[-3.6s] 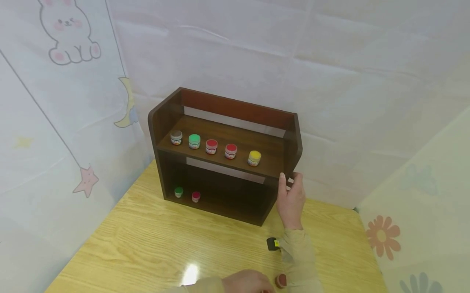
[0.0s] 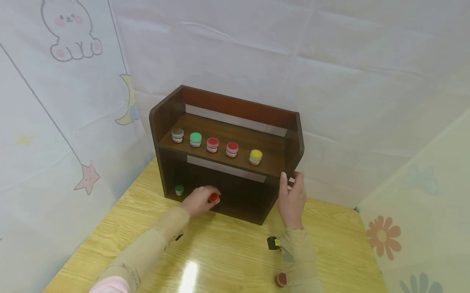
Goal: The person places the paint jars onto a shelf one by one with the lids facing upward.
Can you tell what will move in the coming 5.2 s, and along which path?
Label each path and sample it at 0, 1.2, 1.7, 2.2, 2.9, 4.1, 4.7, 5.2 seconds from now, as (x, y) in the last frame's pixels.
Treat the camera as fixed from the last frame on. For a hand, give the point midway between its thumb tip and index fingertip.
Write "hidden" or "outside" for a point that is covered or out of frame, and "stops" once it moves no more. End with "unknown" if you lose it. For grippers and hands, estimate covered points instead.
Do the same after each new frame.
left hand: (224, 200) (217, 202) (218, 201) (219, 199) (210, 177) (198, 168) (182, 159) (164, 147)

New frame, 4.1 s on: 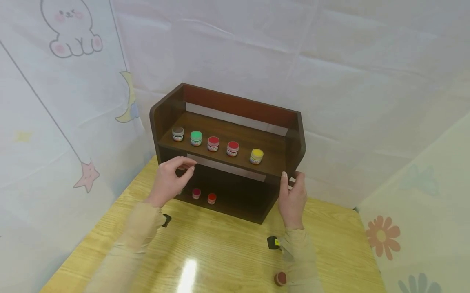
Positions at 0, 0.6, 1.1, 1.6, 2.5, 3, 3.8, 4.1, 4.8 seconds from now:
left hand: (198, 167) (183, 158) (164, 145) (160, 136) stops
right hand: (292, 174) (292, 174) (292, 174) (292, 174) (292, 174) (293, 179) (298, 195) (300, 202) (294, 222)

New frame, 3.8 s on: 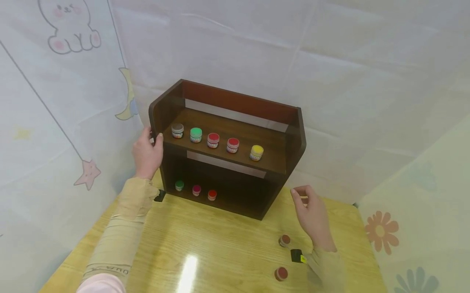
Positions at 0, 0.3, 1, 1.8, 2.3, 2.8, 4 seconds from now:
right hand: (298, 192) (300, 199) (294, 218) (289, 235) (289, 240) stops

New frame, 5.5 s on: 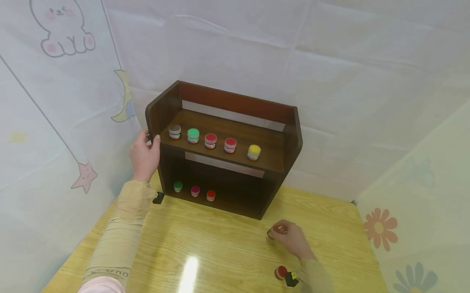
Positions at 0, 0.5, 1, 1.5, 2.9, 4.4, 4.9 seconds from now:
brown paint jar: (272, 234) (259, 229) (254, 219) (246, 210) (230, 202) (226, 199) (225, 199)
right hand: (275, 232) (263, 230) (255, 221) (246, 211) (231, 202) stops

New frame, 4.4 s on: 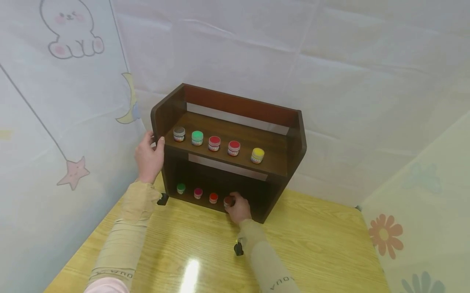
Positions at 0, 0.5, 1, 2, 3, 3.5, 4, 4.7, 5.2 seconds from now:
right hand: (232, 201) (234, 202) (237, 198) (254, 197) (291, 211) (309, 223) (312, 236) (296, 264) (291, 274)

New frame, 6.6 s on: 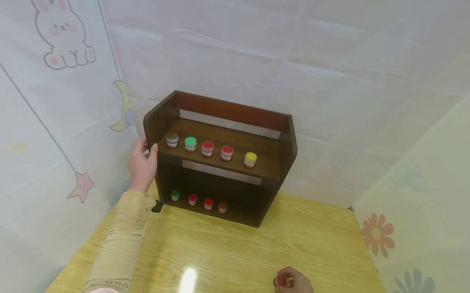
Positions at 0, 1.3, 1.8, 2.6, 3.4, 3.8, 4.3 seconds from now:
dark red paint jar: (281, 281) (278, 266) (276, 252) (270, 242) (262, 229) (257, 225) (254, 219)
right hand: (281, 285) (281, 266) (278, 252) (272, 243) (263, 230) (260, 227) (256, 219)

